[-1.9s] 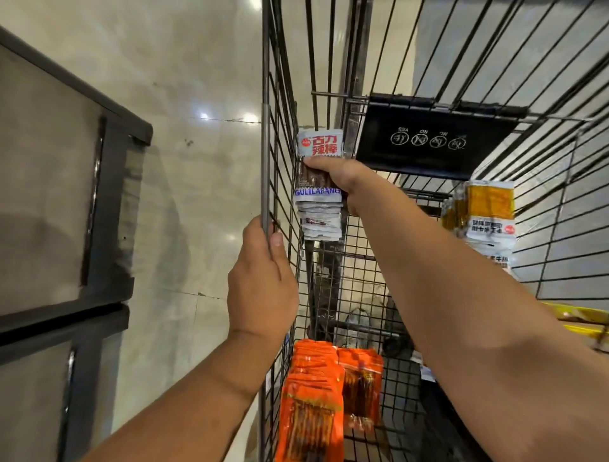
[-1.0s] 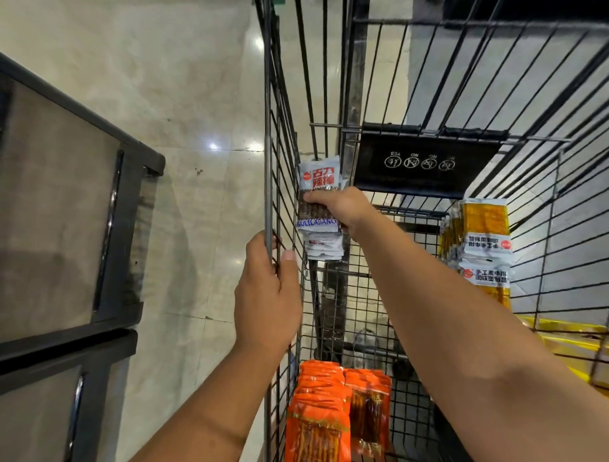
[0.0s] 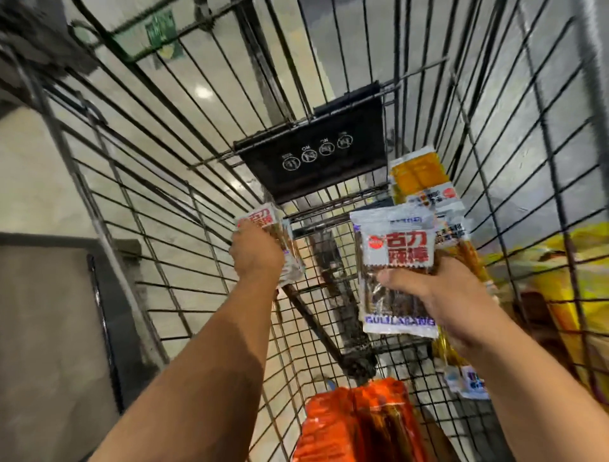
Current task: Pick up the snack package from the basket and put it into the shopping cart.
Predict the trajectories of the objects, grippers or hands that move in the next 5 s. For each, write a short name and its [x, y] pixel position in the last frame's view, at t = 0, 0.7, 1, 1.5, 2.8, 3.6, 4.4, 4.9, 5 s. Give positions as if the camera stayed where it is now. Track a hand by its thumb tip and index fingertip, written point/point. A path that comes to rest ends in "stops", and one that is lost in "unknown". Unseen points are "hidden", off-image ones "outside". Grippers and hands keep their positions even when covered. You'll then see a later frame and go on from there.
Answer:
bunch of white spicy-stick snack packets: [396, 272] [406, 283] [423, 291] hidden hidden hidden hidden hidden hidden
bunch of white spicy-stick snack packets: [271, 238] [277, 236] [286, 245] outside hidden hidden hidden hidden hidden
left hand: [266, 240]/[247, 228] [285, 234]/[253, 230] [296, 244]/[276, 237] outside/[230, 442] unknown
right hand: [376, 272]/[381, 260] [388, 290]/[388, 265] [398, 303]/[403, 270] unknown

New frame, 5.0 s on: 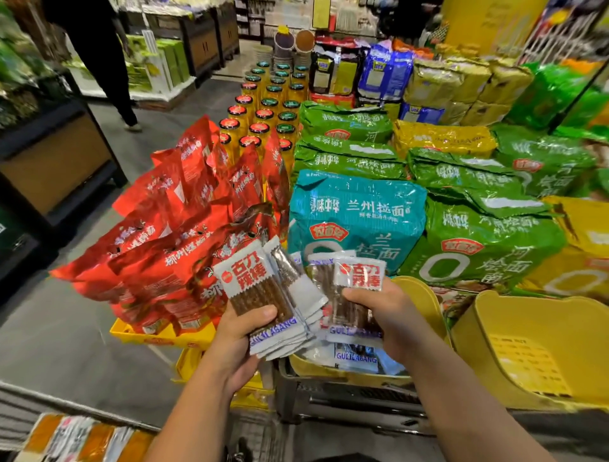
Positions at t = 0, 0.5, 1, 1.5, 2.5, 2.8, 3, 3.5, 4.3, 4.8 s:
bunch of white spicy-stick snack packets: [354, 300] [359, 325] [406, 355] [406, 355] hidden hidden hidden hidden hidden hidden
bunch of white spicy-stick snack packets: [265, 300] [267, 295] [336, 295] [348, 299] [312, 296] [321, 296] [330, 300] [324, 292] [260, 294] [290, 288]
left hand: [286, 321]/[278, 294] [278, 330]/[279, 291] [363, 311]/[326, 278] [355, 297]/[323, 277] [315, 299]/[286, 273] [333, 301]/[298, 270] [310, 282]/[315, 274] [314, 277]/[302, 264] [271, 282]/[246, 266] [298, 281]/[282, 261]
right hand: [343, 296]/[342, 285] [348, 321]/[367, 307] [352, 277]/[347, 276] [373, 292]/[367, 278] [383, 317]/[387, 285] [373, 267]/[353, 285] [344, 298]/[344, 287] [356, 293]/[349, 277] [315, 322]/[324, 314] [367, 315]/[388, 270]

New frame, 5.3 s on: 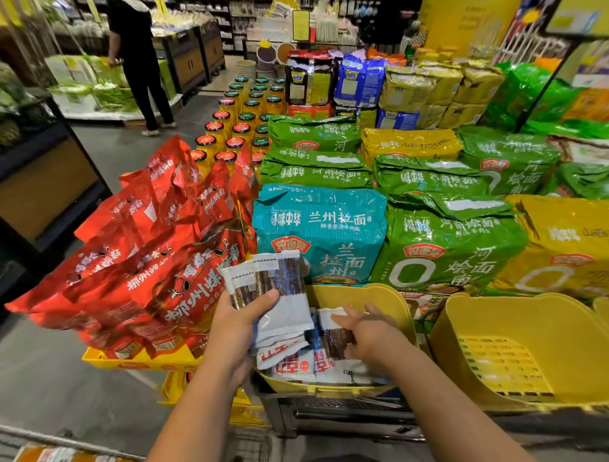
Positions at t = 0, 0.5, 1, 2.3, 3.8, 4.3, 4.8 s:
bunch of white spicy-stick snack packets: [269, 305] [301, 317] [310, 322] [230, 294] [318, 330] [334, 331] [350, 349]
left hand: [277, 298]/[266, 279] [299, 296]/[288, 283] [307, 319]/[294, 296] [258, 292]/[246, 273] [301, 324]/[282, 290] [307, 335]/[302, 318] [311, 357]/[303, 344]
right hand: [348, 348]/[330, 313] [337, 290]/[329, 290] [321, 321]/[318, 302] [328, 319]/[336, 309] [349, 330]/[359, 299] [340, 361]/[328, 322] [337, 352]/[325, 322]

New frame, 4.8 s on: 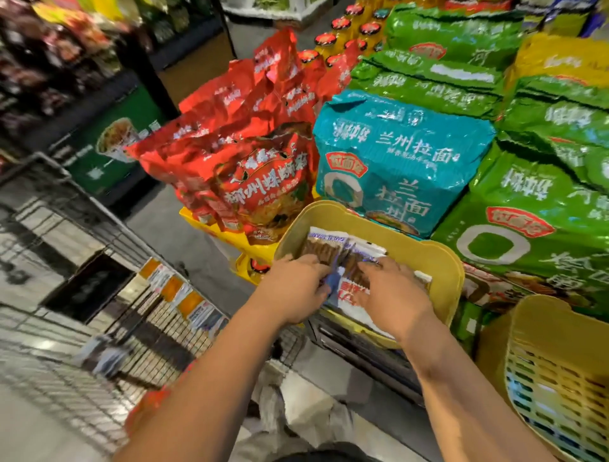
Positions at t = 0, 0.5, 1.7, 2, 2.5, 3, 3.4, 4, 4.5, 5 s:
bunch of white spicy-stick snack packets: [102, 355] [102, 355] [102, 355] [102, 355] [102, 355] [94, 358] [96, 358] [140, 326] [155, 320] [154, 322]
bunch of white spicy-stick snack packets: hidden hidden hidden hidden hidden hidden hidden [89, 351] [89, 351] [101, 351]
left hand: [328, 282]/[329, 269] [207, 298]/[213, 287] [23, 385]/outside [22, 393]/[18, 391] [30, 396]/[23, 385] [25, 391]/[30, 388] [28, 394]/[27, 385] [37, 382]/outside [111, 357]/[104, 364] [111, 354]/[102, 366]
right hand: [357, 290]/[360, 259] [273, 269]/[274, 254] [107, 398]/[123, 362] [122, 366]/[139, 340] [93, 353]/[107, 345] [88, 364]/[92, 361] [78, 369]/[92, 356] [121, 336]/[128, 325] [136, 327]/[143, 319] [133, 335]/[143, 325]

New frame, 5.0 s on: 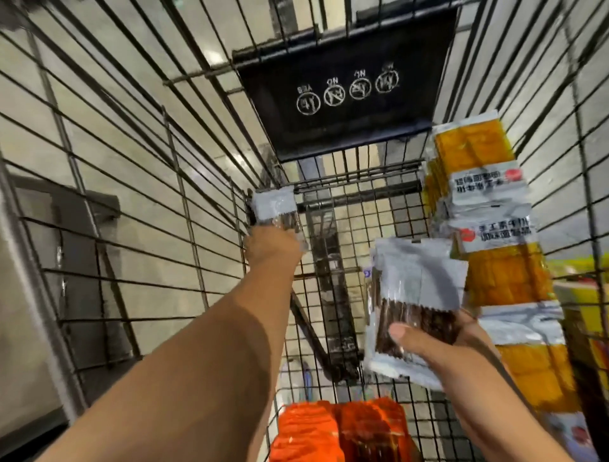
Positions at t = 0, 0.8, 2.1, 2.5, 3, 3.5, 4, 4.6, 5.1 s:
bunch of white spicy-stick snack packets: [278, 217] [293, 218] hidden hidden hidden hidden hidden hidden hidden
left hand: [286, 230]/[265, 231] [314, 227]/[266, 223] unknown

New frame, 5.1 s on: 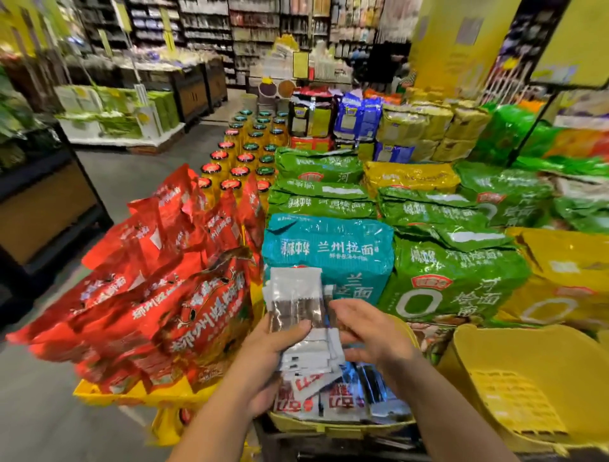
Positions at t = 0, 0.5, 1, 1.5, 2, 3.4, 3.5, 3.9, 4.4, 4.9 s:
bunch of white spicy-stick snack packets: [300, 324] [281, 346] [247, 337] [284, 343] [311, 359] [250, 333] [263, 335] [285, 344] [273, 338] [296, 351]
left hand: [315, 331]/[309, 310] [298, 354]/[285, 322] [261, 346]/[249, 317] [286, 338]/[288, 320] [301, 347]/[312, 329] [266, 331]/[249, 307] [267, 327]/[259, 306] [268, 337]/[289, 312] [257, 336]/[278, 306] [300, 352]/[283, 310]
right hand: [332, 309]/[324, 311] [309, 343]/[309, 321] [312, 359]/[319, 362] [349, 320]/[340, 335] [338, 347]/[334, 336] [355, 362]/[373, 331] [355, 367]/[371, 315] [363, 356]/[362, 331] [338, 368]/[339, 352] [329, 324]/[333, 335]

